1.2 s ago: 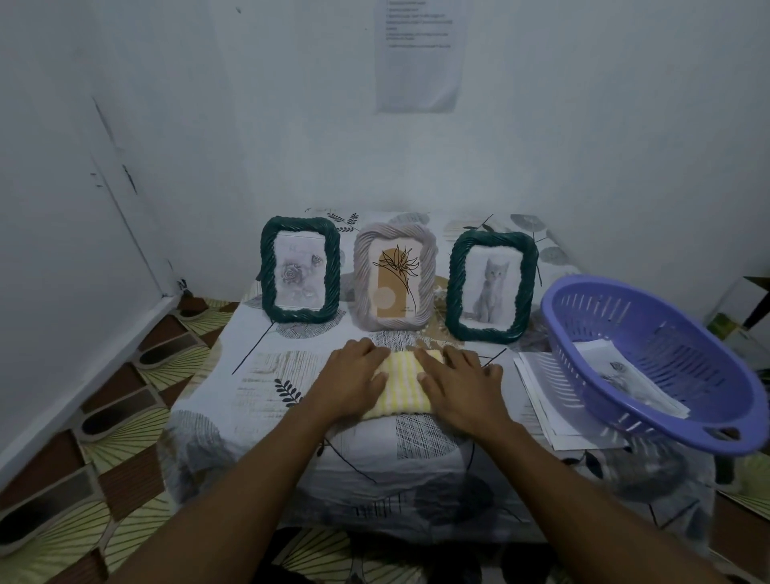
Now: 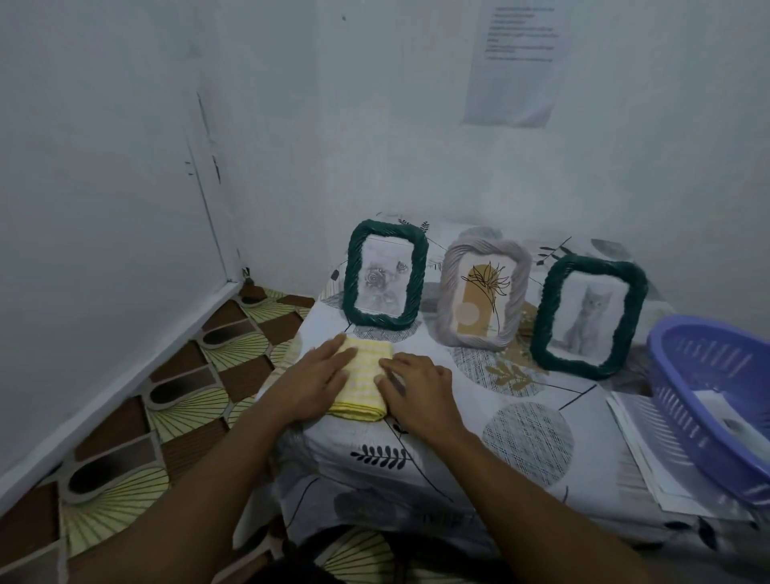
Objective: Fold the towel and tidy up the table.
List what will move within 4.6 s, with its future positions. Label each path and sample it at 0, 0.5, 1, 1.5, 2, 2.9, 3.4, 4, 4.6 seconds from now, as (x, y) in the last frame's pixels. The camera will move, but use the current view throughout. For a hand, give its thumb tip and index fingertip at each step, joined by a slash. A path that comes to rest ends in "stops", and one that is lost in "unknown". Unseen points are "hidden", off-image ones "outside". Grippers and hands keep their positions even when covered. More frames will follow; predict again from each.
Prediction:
stack of white printed papers: (668, 458) (668, 458) (668, 458) (699, 463) (702, 462) (556, 369) (536, 370) stops
purple plastic basket: (728, 403) (728, 403) (728, 403) (753, 419) outside outside stops
left hand: (348, 371)/(353, 346) (437, 367)/(430, 350) (551, 414)/(533, 413) (675, 442)/(648, 421) (686, 436)/(640, 402) (515, 363)/(529, 344) (503, 366)/(509, 347) (543, 361)/(541, 351) (519, 366)/(529, 354)
right hand: (380, 374)/(380, 361) (507, 376)/(503, 361) (666, 387)/(650, 374) (738, 438)/(723, 443) (742, 437)/(731, 451) (573, 379)/(566, 353) (556, 379)/(548, 354) (565, 398)/(531, 354) (555, 383)/(547, 357)

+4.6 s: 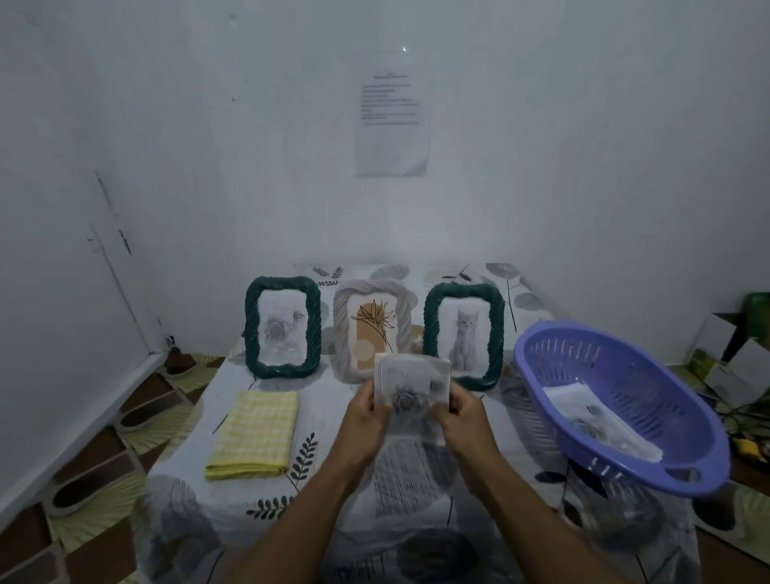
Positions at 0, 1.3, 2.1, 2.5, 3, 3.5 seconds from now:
stack of white printed papers: (411, 396) (597, 406) (594, 422) stops
left hand: (395, 392)/(404, 379) (539, 375)/(536, 364) (536, 375)/(520, 354) (540, 374)/(531, 359) (516, 364)/(505, 347) (430, 389)/(437, 364)
right hand: (430, 402)/(419, 379) (626, 404)/(621, 401) (624, 406)/(629, 406) (630, 386)/(632, 371) (584, 373)/(586, 353) (460, 393)/(483, 366)

